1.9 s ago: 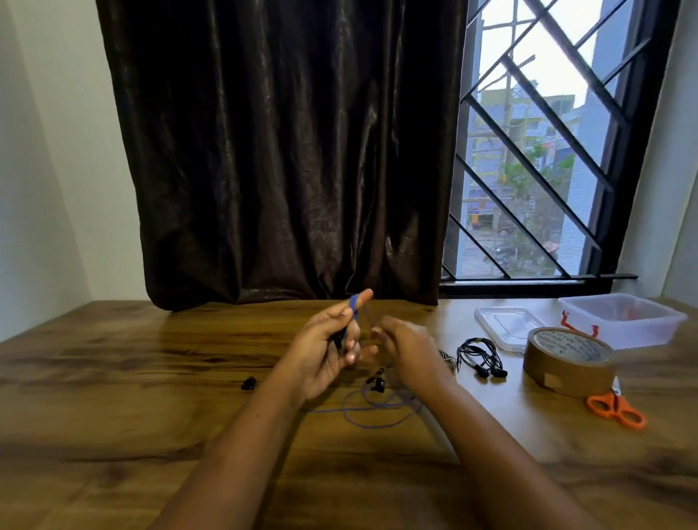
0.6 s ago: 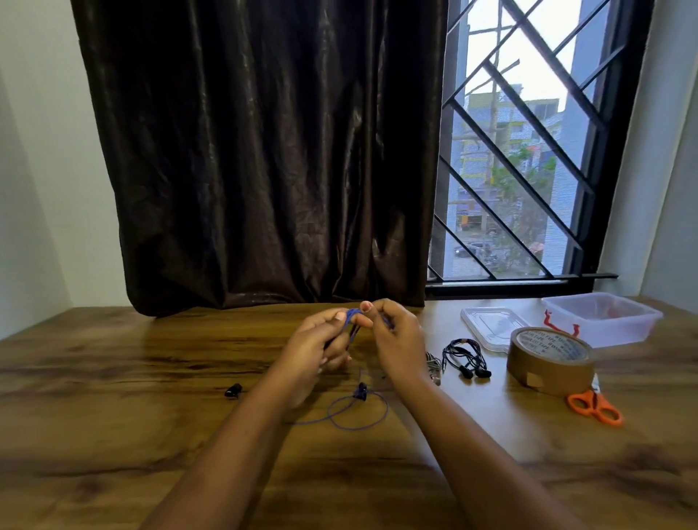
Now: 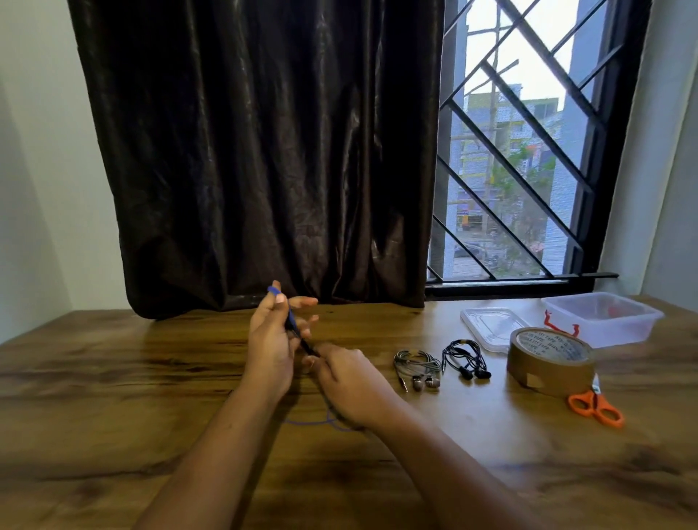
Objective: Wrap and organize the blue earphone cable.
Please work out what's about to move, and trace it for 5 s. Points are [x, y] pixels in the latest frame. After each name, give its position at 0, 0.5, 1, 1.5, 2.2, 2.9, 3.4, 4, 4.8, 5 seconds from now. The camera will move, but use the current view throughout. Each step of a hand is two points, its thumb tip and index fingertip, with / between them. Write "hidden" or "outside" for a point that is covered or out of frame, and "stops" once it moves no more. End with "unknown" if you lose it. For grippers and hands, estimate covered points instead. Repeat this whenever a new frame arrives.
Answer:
blue earphones: [292, 326] [317, 309] [335, 351] [306, 317] [334, 355] [333, 336] [331, 338] [334, 347] [338, 365] [339, 367]
left hand: [283, 292]/[283, 276] [321, 317]/[325, 285] [333, 319]/[358, 340] [309, 297]/[320, 280] [339, 333]/[363, 349] [319, 305]/[351, 306] [313, 304]/[317, 324] [325, 312]/[332, 333] [324, 333]/[334, 348] [324, 332]/[334, 347]
right hand: [308, 355]/[307, 369] [326, 330]/[323, 331] [359, 314]/[368, 325] [328, 347]/[322, 353] [348, 325]/[340, 328] [342, 328]/[321, 329] [336, 332]/[320, 330] [341, 324]/[333, 335] [348, 363]/[348, 343] [350, 355]/[349, 343]

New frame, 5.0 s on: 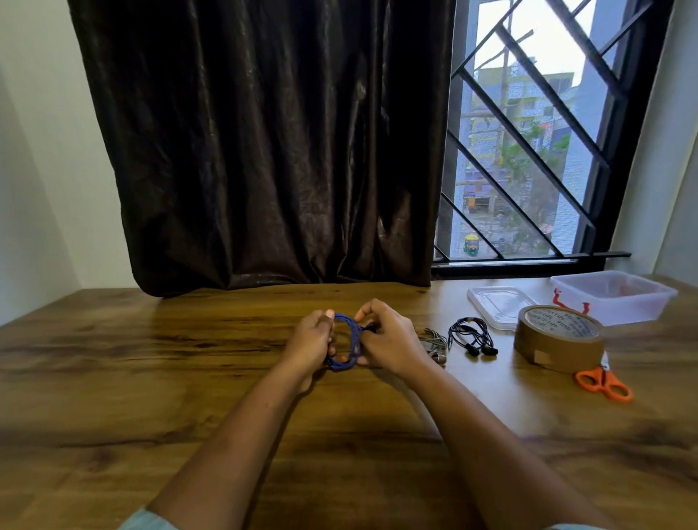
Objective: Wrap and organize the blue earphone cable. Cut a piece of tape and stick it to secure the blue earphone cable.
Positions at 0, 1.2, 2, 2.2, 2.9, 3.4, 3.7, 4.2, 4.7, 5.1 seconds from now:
blue earphones: [345, 342] [349, 365] [354, 365] stops
small piece of brown tape: [542, 357] [542, 357] [542, 357] [542, 357] [533, 362] [522, 364] [493, 355] [407, 334] [356, 326] [356, 339]
left hand: [330, 309]/[340, 324] [345, 341]/[338, 342] [435, 347]/[442, 345] [505, 363]/[506, 345] [533, 358]/[534, 364] [520, 363]/[516, 363] [495, 357]/[495, 357] [413, 334]/[408, 336] [355, 329]/[356, 319] [348, 345]/[342, 343]
right hand: [355, 331]/[355, 319] [368, 343]/[366, 346] [575, 351]/[555, 325] [586, 375]/[566, 335] [565, 348]/[549, 328] [588, 351]/[567, 321] [498, 353]/[496, 344] [419, 327]/[407, 323] [374, 321]/[359, 324] [364, 329]/[352, 335]

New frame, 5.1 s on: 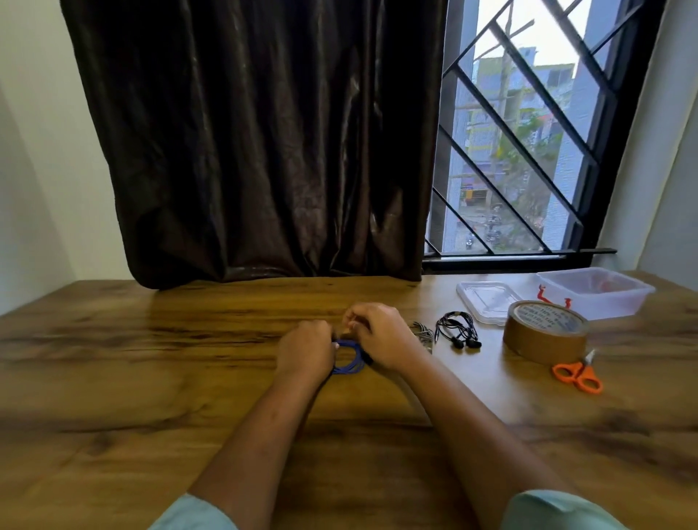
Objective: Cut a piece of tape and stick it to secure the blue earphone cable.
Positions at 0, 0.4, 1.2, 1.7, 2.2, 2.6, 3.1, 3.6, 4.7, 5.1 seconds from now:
small piece of brown tape: [346, 331] [344, 343] hidden hidden hidden hidden hidden hidden [357, 318] [356, 324]
left hand: [338, 337]/[333, 335] [335, 335]/[347, 338] [350, 331]/[353, 326] [340, 326]/[343, 325] [345, 328]/[352, 324] [344, 329]/[348, 326] [351, 326]/[350, 326] [358, 325]/[352, 327] [359, 323]/[359, 314] [360, 328]/[354, 296]
right hand: [354, 322]/[343, 328] [349, 331]/[334, 334] [345, 330]/[348, 313] [361, 329]/[345, 328] [366, 315]/[350, 317] [356, 341]/[345, 323] [349, 328]/[347, 326] [360, 318]/[344, 320] [356, 314]/[354, 305] [361, 317]/[354, 306]

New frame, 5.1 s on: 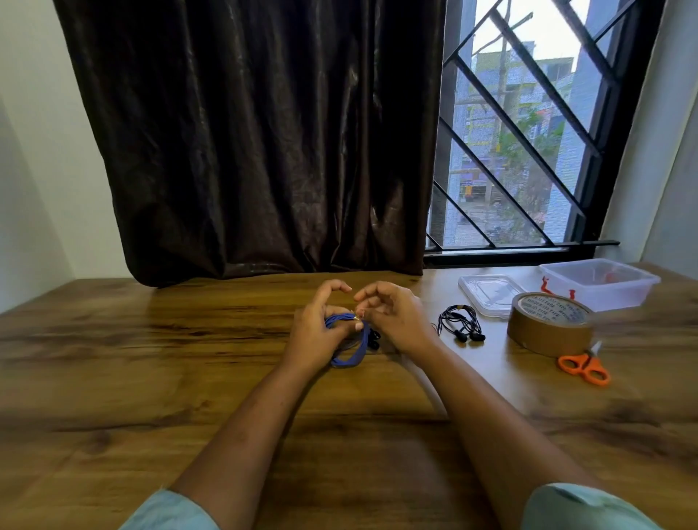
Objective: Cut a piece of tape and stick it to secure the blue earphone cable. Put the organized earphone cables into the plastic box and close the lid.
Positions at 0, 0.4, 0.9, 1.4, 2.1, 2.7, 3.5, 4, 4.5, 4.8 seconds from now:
clear plastic box with red latches: [599, 284] [599, 284] [599, 284] [599, 284] [599, 284] [599, 284] [606, 286] [634, 253] [448, 354] [380, 394]
left hand: [362, 322]/[355, 290] [360, 324]/[352, 287] [360, 320]/[353, 315] [335, 318]/[336, 320] [322, 313]/[328, 310] [460, 291]/[472, 286] [554, 273]/[562, 274] [622, 301]/[606, 246] [419, 389]/[410, 379] [346, 429]/[336, 416]
right hand: [363, 312]/[355, 300] [359, 313]/[348, 308] [366, 310]/[356, 316] [358, 319]/[355, 304] [366, 315]/[365, 327] [536, 275]/[518, 261] [599, 308]/[603, 283] [631, 290]/[625, 268] [520, 367]/[535, 317] [451, 408]/[454, 364]

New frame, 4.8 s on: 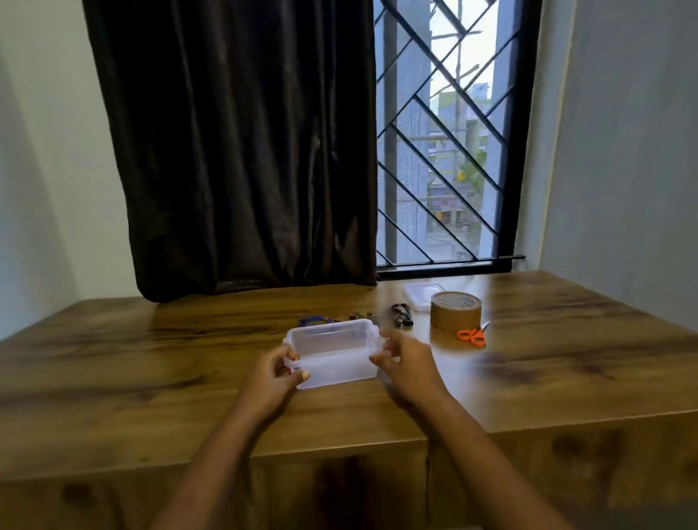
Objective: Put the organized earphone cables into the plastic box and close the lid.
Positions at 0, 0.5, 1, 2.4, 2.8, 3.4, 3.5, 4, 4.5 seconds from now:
blue earphones: [315, 321] [315, 321] [317, 321] [243, 344] stops
clear plastic box with red latches: [334, 353] [337, 352] [337, 352] [340, 352] [293, 355] [243, 345] stops
left hand: [311, 371]/[305, 363] [271, 327]/[277, 325] [312, 320]/[296, 322] [299, 342]/[289, 330] [259, 366]/[251, 348] [235, 358]/[213, 350] [241, 354]/[214, 332] [351, 318]/[337, 316] [339, 316]/[334, 316]
right hand: [375, 354]/[379, 330] [402, 318]/[389, 313] [326, 321]/[336, 321] [375, 323]/[385, 327] [335, 322]/[338, 332] [274, 320]/[274, 315] [289, 312]/[289, 305] [368, 314]/[371, 321] [362, 319]/[363, 310]

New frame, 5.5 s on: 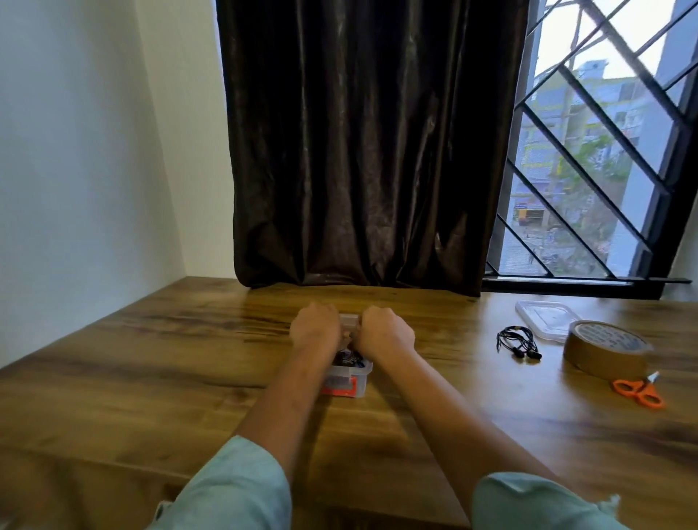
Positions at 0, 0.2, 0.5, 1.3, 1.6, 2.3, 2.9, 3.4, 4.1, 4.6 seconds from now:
black earphones: [518, 343] [518, 343] [513, 341] [501, 337] [492, 329] [342, 343] [347, 349] stops
clear plastic lid: [548, 320] [548, 320] [548, 320] [548, 320] [548, 320] [548, 320] [548, 320] [548, 320] [484, 330] [471, 366]
left hand: [329, 320]/[325, 319] [331, 315]/[332, 314] [444, 300]/[443, 304] [498, 329]/[485, 331] [474, 307]/[470, 311] [335, 315]/[326, 322] [336, 325]/[333, 319] [484, 314]/[494, 314] [464, 323]/[460, 310] [447, 373]/[424, 339]
right hand: [364, 333]/[363, 331] [364, 328]/[368, 333] [502, 321]/[502, 319] [507, 332]/[506, 311] [502, 317]/[495, 317] [349, 326]/[363, 333] [363, 341]/[369, 332] [508, 342]/[512, 332] [500, 334]/[506, 335] [531, 373]/[522, 360]

